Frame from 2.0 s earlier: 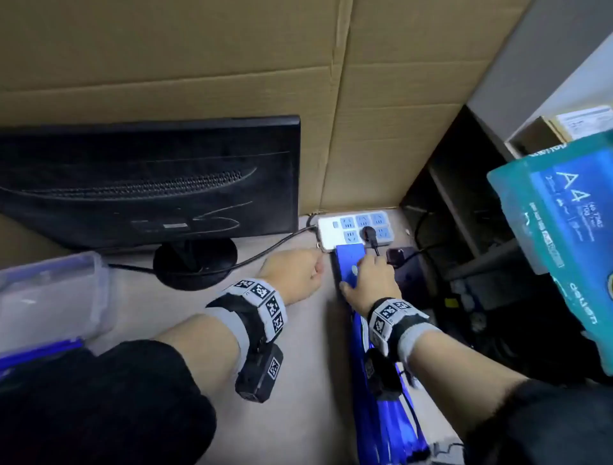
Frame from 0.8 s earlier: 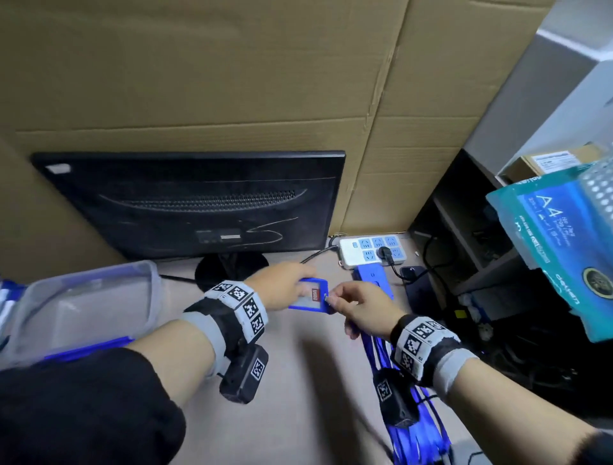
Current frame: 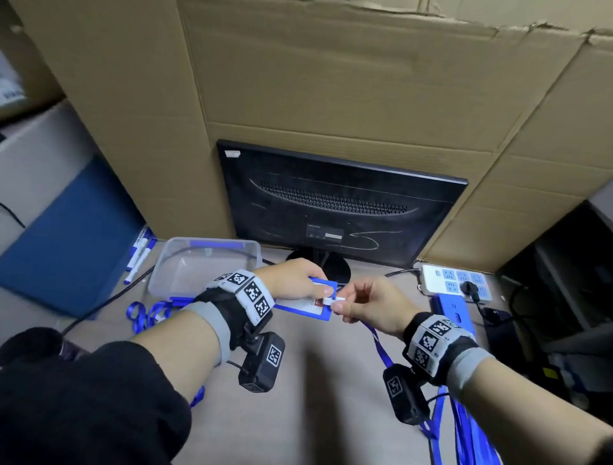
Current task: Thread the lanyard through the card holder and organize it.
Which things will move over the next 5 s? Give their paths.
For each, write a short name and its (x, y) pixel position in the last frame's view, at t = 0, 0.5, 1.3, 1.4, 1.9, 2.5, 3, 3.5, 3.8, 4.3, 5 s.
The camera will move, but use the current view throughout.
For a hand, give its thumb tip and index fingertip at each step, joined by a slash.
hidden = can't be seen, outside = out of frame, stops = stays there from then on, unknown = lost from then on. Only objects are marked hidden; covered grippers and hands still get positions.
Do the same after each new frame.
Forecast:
blue card holder with printed card: (308, 300) (344, 305) (439, 343) (431, 341) (417, 348) (380, 347) (324, 338) (348, 315) (325, 289) (258, 258) (174, 258)
blue lanyard with white clip: (383, 355) (399, 344) (442, 375) (433, 385) (415, 399) (401, 370) (334, 337) (349, 341) (331, 326) (276, 298) (223, 279)
blue lanyard strap: hidden hidden hidden hidden hidden hidden (410, 360) (415, 386) stops
left hand: (331, 289)/(325, 295) (358, 278)/(368, 290) (461, 322)/(464, 344) (451, 318)/(452, 338) (432, 327)/(439, 338) (400, 328)/(392, 352) (326, 317)/(312, 332) (366, 293)/(359, 309) (330, 265)/(337, 277) (258, 232)/(272, 249) (173, 238)/(182, 244)
right hand: (333, 307)/(341, 306) (390, 257)/(383, 261) (501, 267)/(498, 267) (486, 291)/(489, 289) (428, 387)/(423, 394) (438, 354)/(434, 359) (453, 349)/(440, 339) (382, 336)/(374, 302) (328, 317)/(331, 324) (257, 310)/(261, 309) (222, 268)/(227, 249)

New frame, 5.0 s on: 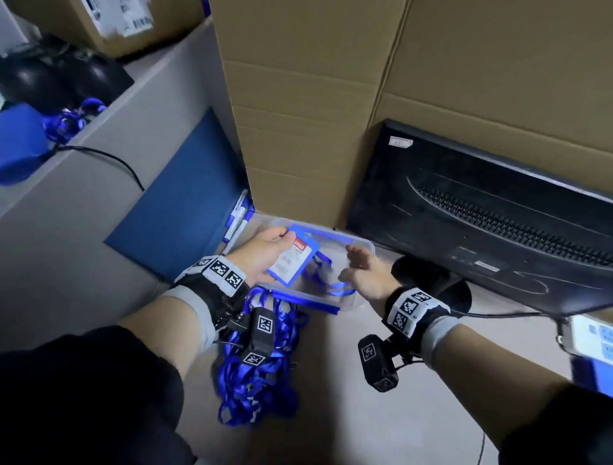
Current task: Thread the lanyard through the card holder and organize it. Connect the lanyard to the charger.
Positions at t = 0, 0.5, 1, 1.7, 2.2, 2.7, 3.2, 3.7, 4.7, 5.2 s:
blue card holder with printed card: (292, 256) (426, 332) (471, 382) (228, 343) (234, 332) (224, 389) (222, 393) (212, 387) (284, 333) (422, 321)
blue lanyard with white clip: (324, 275) (304, 263) stops
blue lanyard with white clip: hidden hidden hidden hidden hidden hidden hidden (254, 404) (332, 330) (422, 381)
left hand: (295, 233)/(300, 239) (414, 322)/(426, 312) (467, 375)/(468, 367) (230, 339)/(238, 326) (238, 348)/(255, 336) (228, 409)/(246, 391) (222, 423)/(241, 401) (220, 403)/(240, 376) (312, 357)/(310, 336) (435, 352)/(444, 335)
right hand: (341, 276)/(344, 250) (447, 330)/(447, 330) (497, 376)/(493, 377) (298, 354)/(285, 342) (274, 348)/(265, 336) (281, 421)/(257, 429) (293, 405)/(273, 405) (262, 414)/(239, 415) (378, 327)/(376, 290) (454, 371)/(459, 342)

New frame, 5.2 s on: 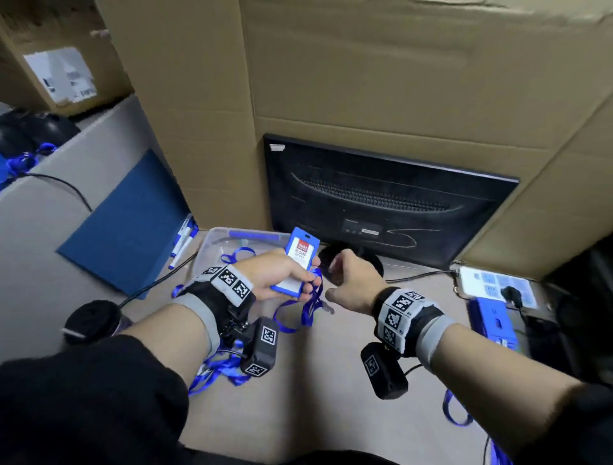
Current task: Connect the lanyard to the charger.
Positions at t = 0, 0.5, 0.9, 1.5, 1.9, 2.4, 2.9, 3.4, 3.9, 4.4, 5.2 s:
blue card holder with printed card: (298, 261) (336, 253) (347, 256) (344, 273) (365, 290) (363, 288) (355, 294) (350, 294) (364, 287) (369, 291) (445, 246)
blue lanyard with white clip: (305, 305) (355, 287) (350, 306) (369, 311) (386, 331) (388, 333) (382, 333) (383, 334) (382, 331) (386, 334) (367, 323)
left hand: (310, 282)/(316, 269) (347, 272)/(357, 260) (358, 277)/(366, 266) (367, 273)/(358, 277) (388, 289)/(378, 285) (385, 272)/(386, 276) (380, 282)/(379, 287) (374, 282)/(372, 286) (389, 272)/(386, 281) (395, 278)/(398, 279) (407, 281)/(394, 290)
right hand: (329, 295)/(331, 275) (355, 306)/(361, 296) (370, 317)/(353, 311) (410, 273)/(407, 264) (413, 290)/(408, 282) (405, 283)/(402, 280) (391, 290)/(396, 290) (394, 292)/(391, 291) (407, 276)/(405, 277) (399, 287)/(407, 279) (430, 259)/(426, 255)

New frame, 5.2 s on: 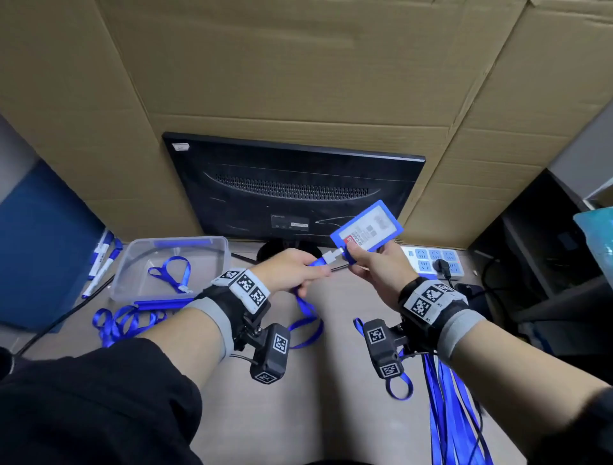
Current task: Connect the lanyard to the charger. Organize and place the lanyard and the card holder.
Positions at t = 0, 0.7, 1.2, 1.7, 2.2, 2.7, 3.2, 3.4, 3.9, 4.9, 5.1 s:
blue card holder with printed card: (367, 231) (377, 296) (379, 296) (391, 299) (392, 301) (392, 301) (390, 300) (390, 301) (385, 299) stops
blue lanyard with white clip: (306, 316) (300, 283) (306, 284) (299, 288) (281, 292) stops
plain blue card holder: (426, 285) (426, 285) (426, 285) (426, 285) (426, 285) (426, 285) (431, 283) (431, 283) (449, 278) (229, 292) (206, 296)
blue lanyard with white clip: hidden hidden hidden hidden hidden hidden hidden hidden (444, 341) (284, 343) (274, 340)
left hand: (329, 272)/(319, 283) (261, 295)/(259, 294) (277, 296)/(263, 284) (258, 299)/(237, 292) (316, 298)/(319, 294) (372, 294)/(374, 296) (389, 293)/(385, 297) (388, 292)/(386, 293) (447, 299)/(455, 283) (257, 279)/(244, 286) (236, 279)/(223, 289)
right hand: (350, 247)/(348, 243) (364, 308)/(371, 308) (359, 301)/(361, 296) (368, 306)/(376, 302) (371, 327)/(371, 330) (421, 315)/(424, 311) (422, 302)/(443, 296) (423, 301)/(441, 295) (442, 287)/(449, 296) (273, 281)/(262, 289) (259, 282)/(262, 288)

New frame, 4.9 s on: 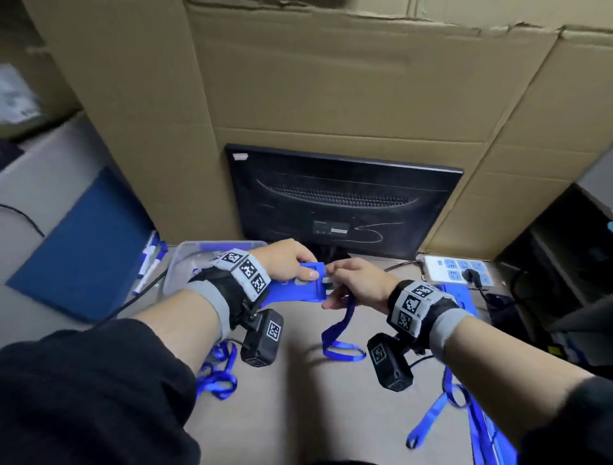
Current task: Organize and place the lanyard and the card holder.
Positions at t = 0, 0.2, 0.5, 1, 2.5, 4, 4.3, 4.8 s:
plain blue card holder: (295, 285) (276, 286) (277, 279) (289, 284) (262, 248) (159, 366) (158, 380) (156, 355)
blue lanyard with white clip: (340, 336) (331, 333) (332, 331) (338, 327) (291, 278) (224, 270) stops
left hand: (316, 275)/(303, 281) (296, 274)/(287, 283) (299, 267)/(291, 272) (316, 264)/(300, 279) (268, 222)/(269, 241) (152, 347)/(164, 353) (150, 357)/(165, 365) (150, 336)/(171, 342)
right hand: (331, 277)/(320, 284) (318, 278)/(318, 284) (320, 276)/(315, 275) (323, 278)/(326, 263) (281, 279)/(287, 291) (216, 381)/(198, 392) (202, 390)/(183, 398) (195, 370)/(188, 375)

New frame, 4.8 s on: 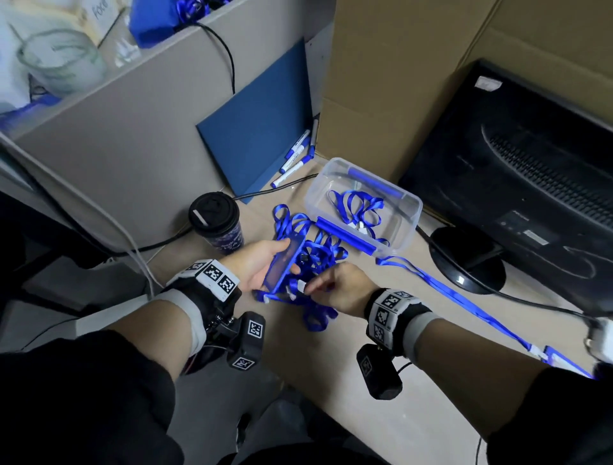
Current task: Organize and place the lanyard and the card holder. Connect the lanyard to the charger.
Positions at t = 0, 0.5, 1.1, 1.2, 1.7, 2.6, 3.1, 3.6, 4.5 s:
plain blue card holder: (284, 261) (315, 248) (418, 272) (445, 285) (517, 333) (530, 325) (535, 323) (537, 318) (587, 298)
blue lanyard with white clip: (305, 288) (343, 284) (442, 295) (478, 319) (538, 403) (535, 391) (528, 385) (531, 384) (516, 357)
left hand: (286, 241)/(299, 256) (323, 232)/(337, 253) (429, 254)/(419, 281) (463, 272)/(452, 298) (545, 327)/(529, 337) (573, 329)/(542, 328) (581, 327)/(548, 326) (582, 320)/(553, 322) outside/(602, 291)
right hand: (314, 296)/(306, 296) (355, 262)/(352, 243) (570, 266)/(558, 267) (573, 297)/(569, 297) (571, 353)/(579, 359) (590, 350)/(583, 345) (592, 342)/(590, 341) (591, 328)/(586, 331) (594, 323)/(599, 321)

